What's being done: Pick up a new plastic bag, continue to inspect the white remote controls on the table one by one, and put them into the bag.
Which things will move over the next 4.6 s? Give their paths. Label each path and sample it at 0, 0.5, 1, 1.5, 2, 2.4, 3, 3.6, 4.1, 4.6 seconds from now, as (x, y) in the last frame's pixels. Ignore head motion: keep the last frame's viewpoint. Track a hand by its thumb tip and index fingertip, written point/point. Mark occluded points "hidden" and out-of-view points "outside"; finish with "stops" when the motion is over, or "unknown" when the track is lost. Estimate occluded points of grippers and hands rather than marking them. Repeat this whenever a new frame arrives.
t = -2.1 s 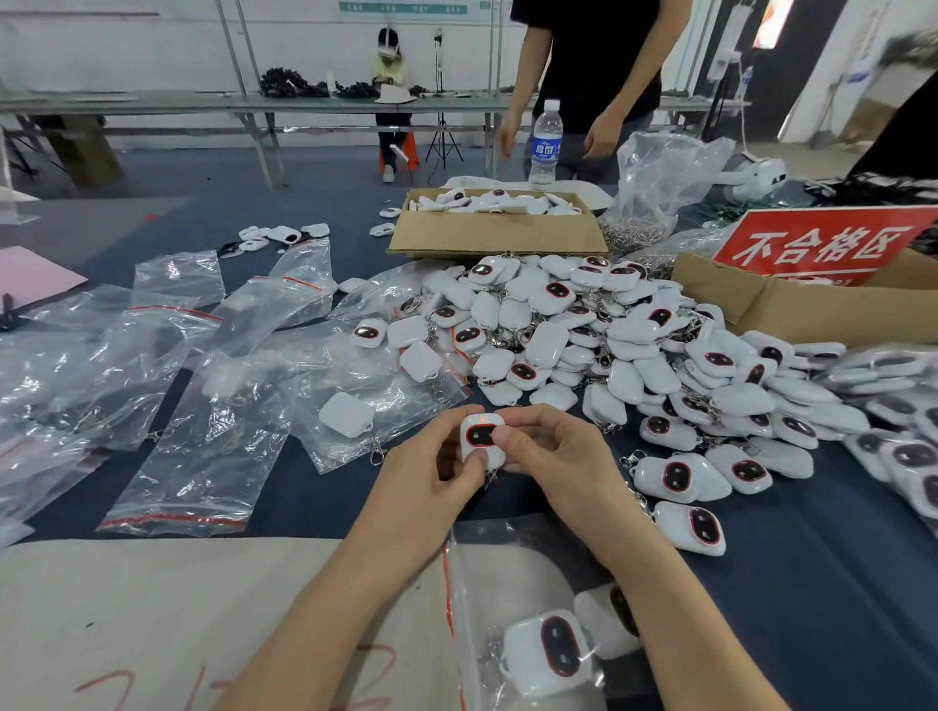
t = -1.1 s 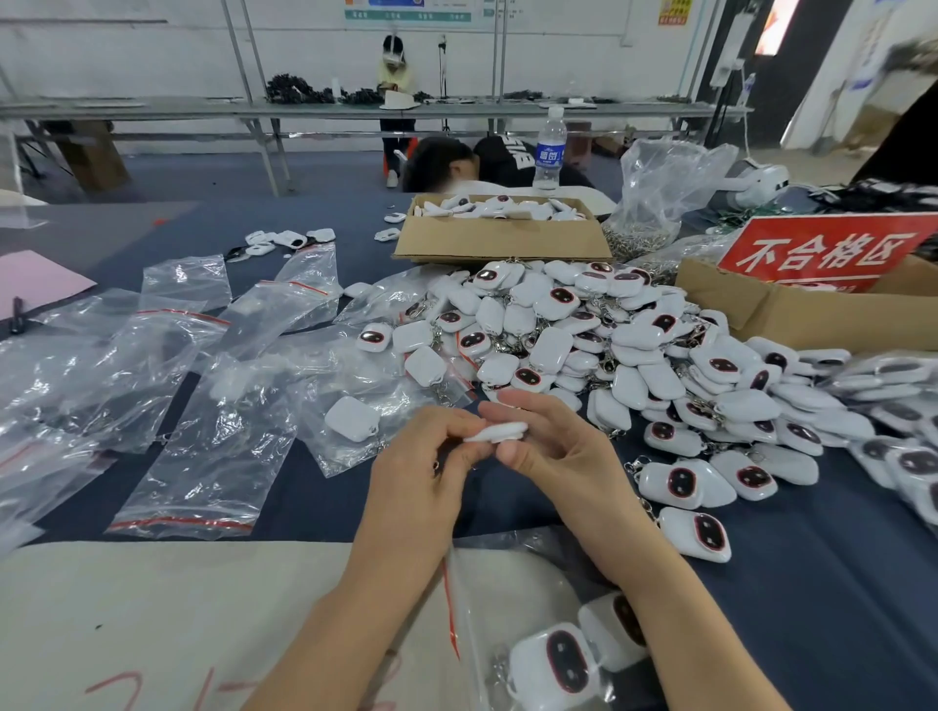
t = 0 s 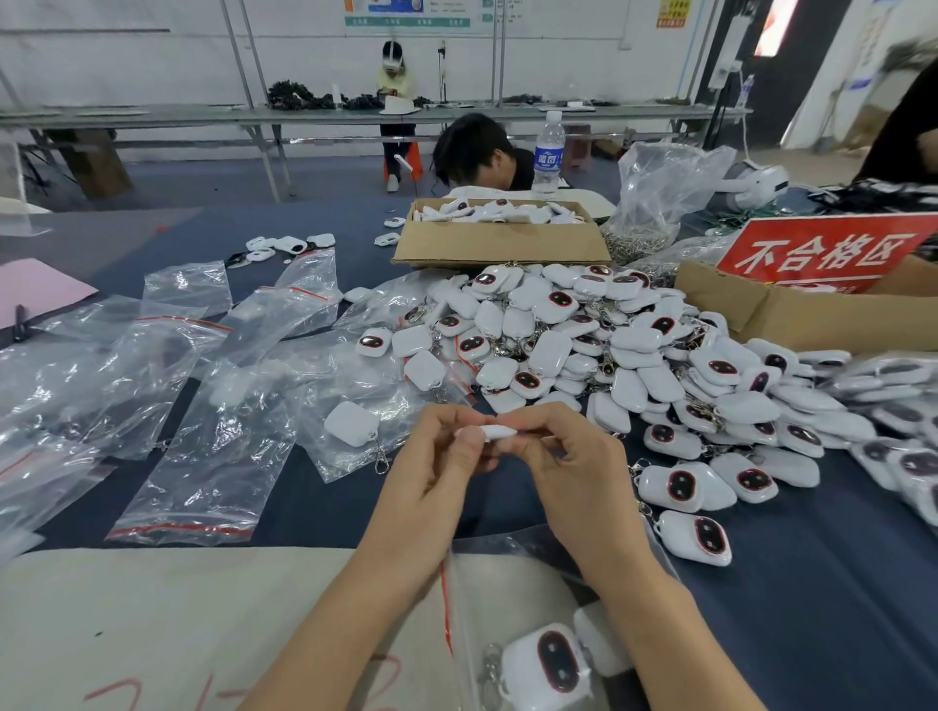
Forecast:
white keychain remote control: (494, 432) (475, 432) (485, 440) (486, 450) (496, 435) (475, 430) (497, 429) (409, 450) (406, 626) (495, 652)
clear zip bag holding remotes: (539, 625) (539, 625) (539, 625) (539, 625) (539, 625) (539, 625) (539, 625) (539, 625) (557, 671) (571, 667)
left hand: (473, 426)/(488, 425) (468, 451)/(476, 400) (465, 450)/(485, 414) (468, 443)/(495, 425) (493, 453)/(495, 403) (462, 439)/(477, 405) (489, 437)/(474, 378) (398, 452)/(415, 431) (395, 636)/(414, 612) (484, 643)/(476, 602)
right hand: (500, 438)/(490, 421) (479, 449)/(491, 405) (496, 447)/(501, 429) (502, 445)/(504, 445) (517, 427)/(506, 430) (495, 443)/(494, 428) (485, 444)/(482, 432) (479, 456)/(458, 450) (471, 555)/(450, 599) (490, 544)/(466, 584)

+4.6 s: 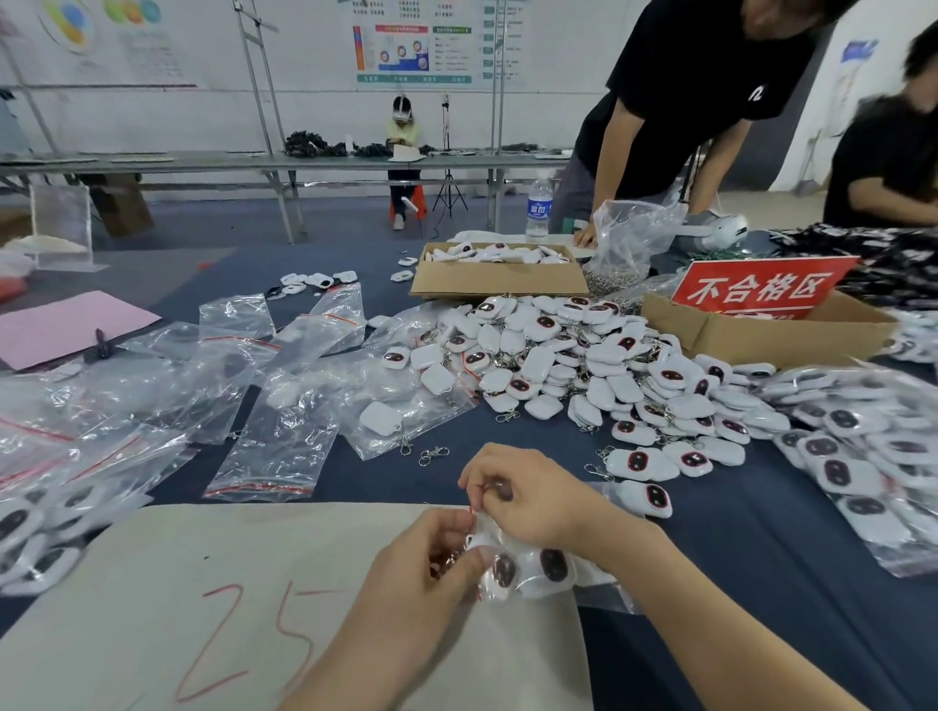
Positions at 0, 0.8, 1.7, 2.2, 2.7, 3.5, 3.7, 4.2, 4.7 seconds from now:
white keychain remote control: (544, 406) (544, 406) (532, 412) (526, 393) (515, 404) stops
clear zip bag holding remotes: (545, 564) (564, 543) (541, 538) stops
left hand: (486, 556)/(480, 529) (478, 537)/(480, 567) (493, 410)/(475, 383) (518, 406)/(523, 393) (513, 401)/(516, 385) (510, 398)/(517, 394) (513, 398)/(522, 392) (521, 407)/(522, 389) (521, 414)/(519, 395)
right hand: (490, 494)/(473, 514) (499, 444)/(477, 445) (519, 417)/(521, 397) (545, 380)/(530, 377) (532, 391)/(520, 380) (520, 390)/(513, 375) (522, 390)/(512, 378) (520, 393)/(509, 382) (522, 399)/(510, 392)

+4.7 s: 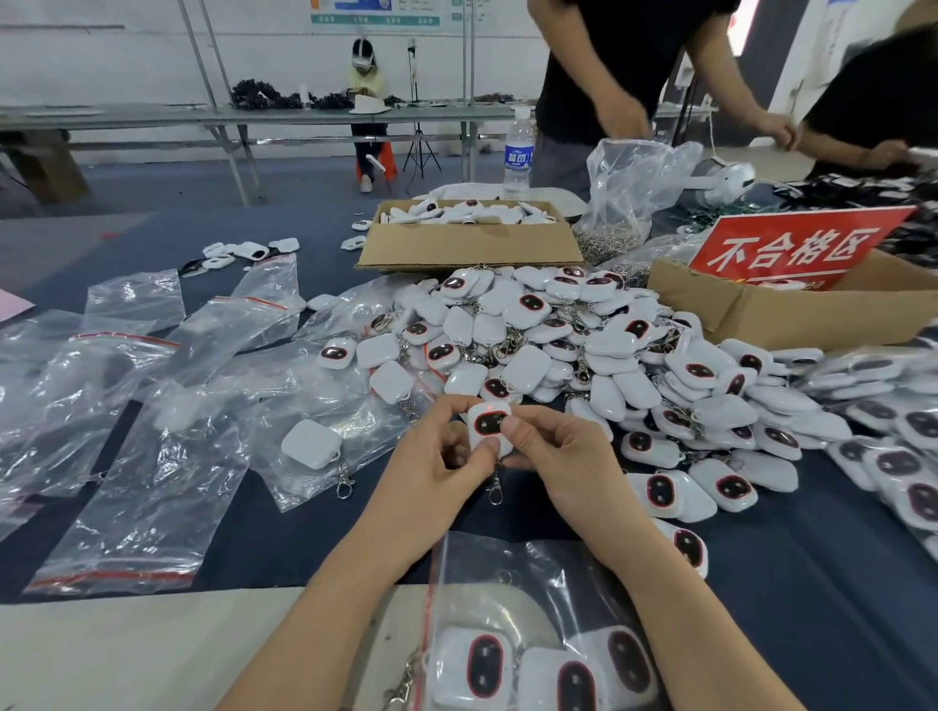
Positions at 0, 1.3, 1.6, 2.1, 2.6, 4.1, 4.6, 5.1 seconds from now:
white keychain remote control: (491, 428) (484, 422) (488, 425) (484, 424) (498, 425) (494, 449) (490, 427) (502, 412)
left hand: (502, 440)/(498, 414) (488, 437)/(487, 405) (483, 429)/(495, 401) (463, 407)/(470, 395) (491, 428)/(507, 412) (498, 432)/(490, 433) (482, 450)/(488, 432) (466, 443)/(485, 401)
right hand: (502, 416)/(485, 411) (503, 431)/(500, 410) (504, 438)/(502, 424) (499, 426)/(495, 401) (500, 429)/(498, 415) (505, 433)/(502, 430) (519, 406)/(500, 396) (525, 409)/(517, 384)

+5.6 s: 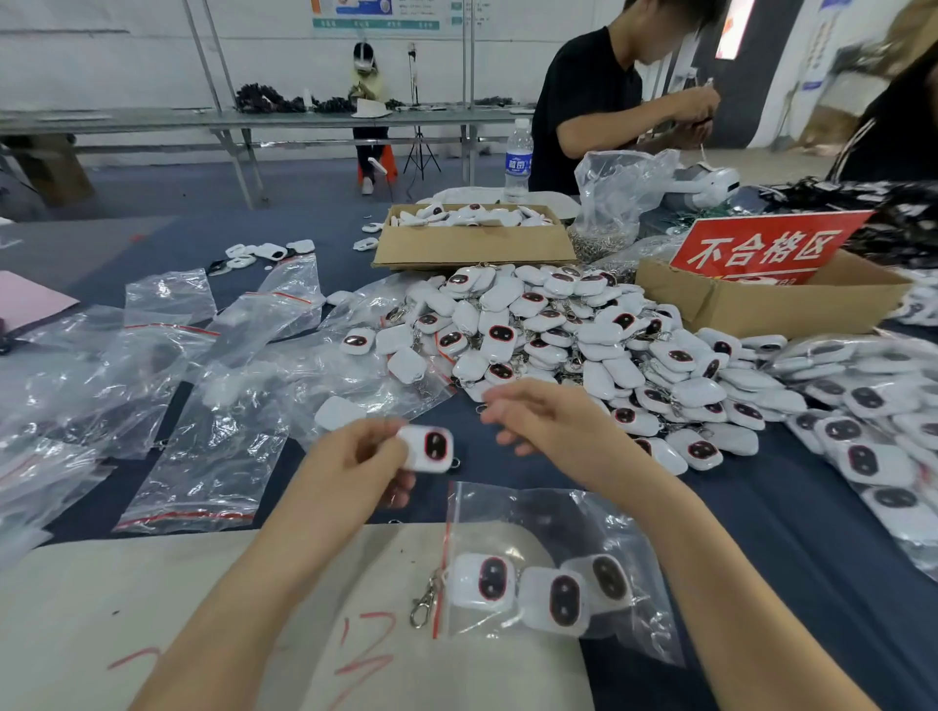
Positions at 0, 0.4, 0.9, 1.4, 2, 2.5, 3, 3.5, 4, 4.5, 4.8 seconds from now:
white keychain remote control: (425, 449) (436, 532) (515, 548) (524, 550) stops
white keychain remote control: (525, 352) (525, 352) (525, 352) (529, 374) (532, 396) (495, 406) (490, 398) stops
clear zip bag holding remotes: (554, 569) (555, 577) (558, 571) (528, 559) stops
left hand: (399, 442)/(417, 429) (409, 525)/(421, 511) (491, 534)/(466, 575) (406, 463)/(431, 478) (458, 411)/(459, 395) (491, 431)/(495, 391) (480, 390)/(491, 392) (478, 394)/(484, 399) (482, 397)/(483, 404) (480, 401)/(483, 406) (491, 407)/(490, 393)
right hand: (493, 405)/(482, 400) (460, 485)/(449, 484) (455, 477)/(446, 483) (485, 397)/(468, 394) (525, 394)/(527, 360) (495, 394)/(490, 405) (503, 384)/(486, 373) (497, 392)/(480, 380) (498, 394)/(481, 387) (499, 393)/(485, 391) (503, 388)/(485, 378)

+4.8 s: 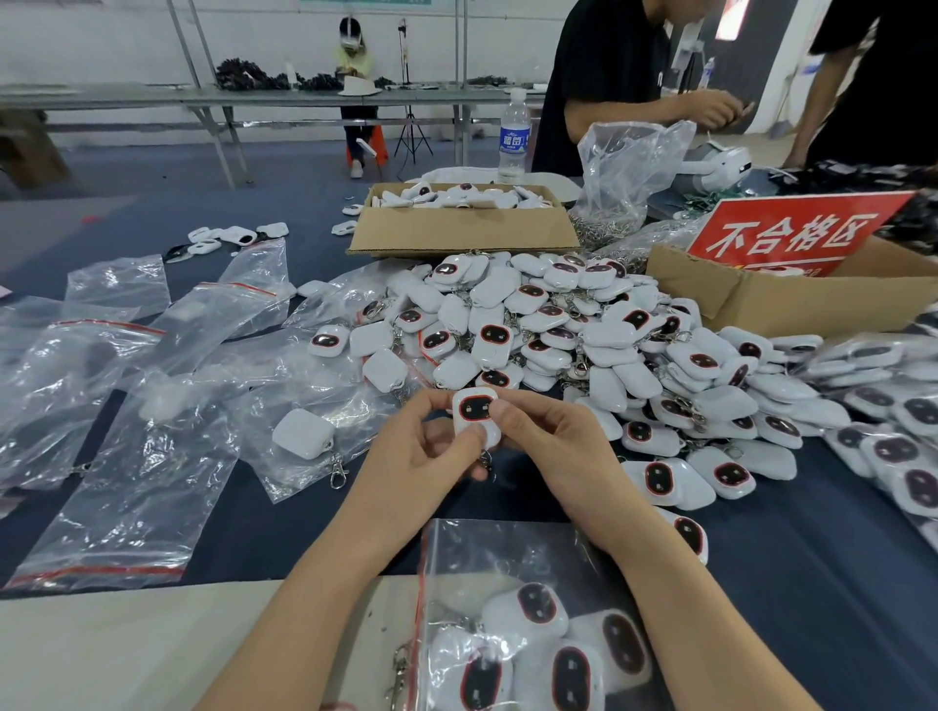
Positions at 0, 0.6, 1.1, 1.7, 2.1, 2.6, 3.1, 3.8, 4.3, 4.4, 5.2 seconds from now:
white keychain remote control: (476, 416) (474, 418) (482, 413) (473, 411) (470, 408) (478, 409) (452, 413) (475, 402) (474, 398) (465, 392) (374, 597)
clear zip bag holding remotes: (528, 622) (528, 622) (528, 622) (528, 622) (528, 622) (528, 622) (528, 622) (528, 622) (528, 622) (528, 622) (536, 641)
left hand: (482, 426)/(481, 407) (485, 430)/(486, 404) (474, 420)/(481, 405) (482, 418)/(482, 398) (458, 404)/(468, 401) (460, 401)/(483, 399) (426, 410)/(452, 401) (444, 394)/(462, 393) (447, 392)/(463, 383) (461, 397)/(470, 365) (385, 562)/(401, 550)
right hand: (497, 402)/(475, 389) (487, 411)/(470, 387) (498, 409)/(488, 402) (492, 399)/(493, 356) (487, 409)/(484, 396) (497, 415)/(481, 400) (468, 424)/(458, 386) (498, 402)/(495, 392) (489, 406)/(495, 396) (478, 408)/(485, 396) (422, 519)/(406, 517)

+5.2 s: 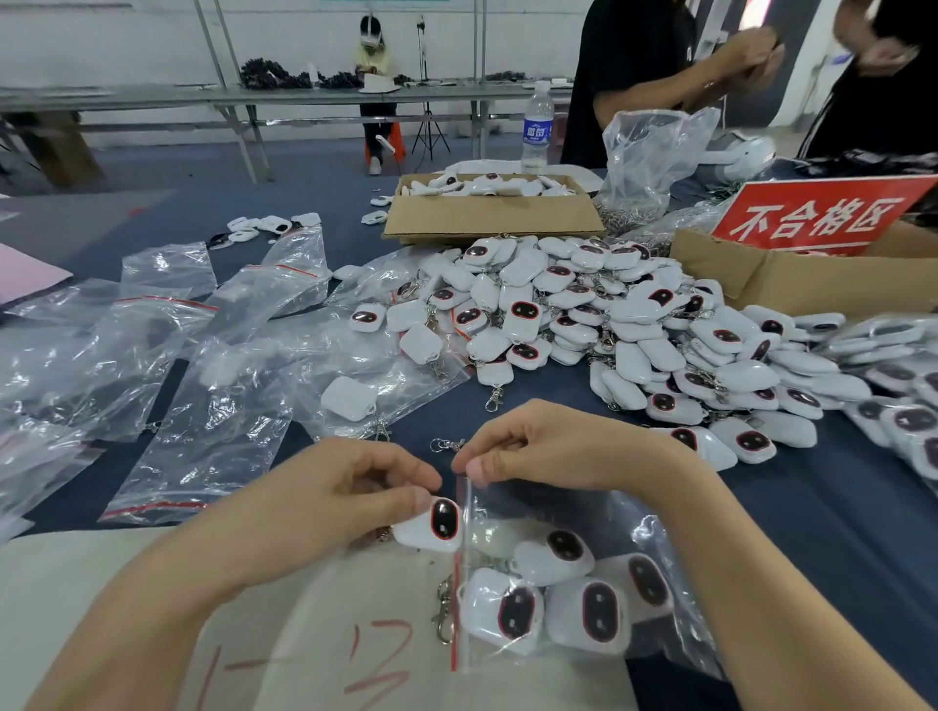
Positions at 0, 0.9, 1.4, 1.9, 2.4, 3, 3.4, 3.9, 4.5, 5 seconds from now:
white keychain remote control: (431, 523) (455, 508) (472, 526) (515, 513) (527, 497) (565, 487) (596, 479) stops
clear zip bag holding remotes: (572, 576) (571, 574) (577, 578) (585, 584) (594, 576) (583, 561) (583, 535) (581, 538) (570, 539) (570, 539)
white keychain remote control: hidden hidden hidden hidden hidden hidden hidden hidden (599, 367) (584, 342)
left hand: (437, 499)/(450, 490) (448, 478)/(455, 458) (470, 492)/(476, 476) (485, 496)/(491, 468) (487, 494)/(497, 460) (558, 553)/(577, 540) (497, 475)/(531, 473) (560, 517)/(571, 509) (424, 412)/(428, 385) (451, 375)/(476, 366)
right hand: (464, 470)/(449, 469) (492, 462)/(459, 485) (506, 453)/(484, 491) (526, 450)/(517, 484) (546, 443)/(535, 478) (505, 437)/(487, 453) (571, 354)/(528, 358) (568, 367)/(548, 344) (591, 374)/(602, 326) (585, 330)/(569, 326)

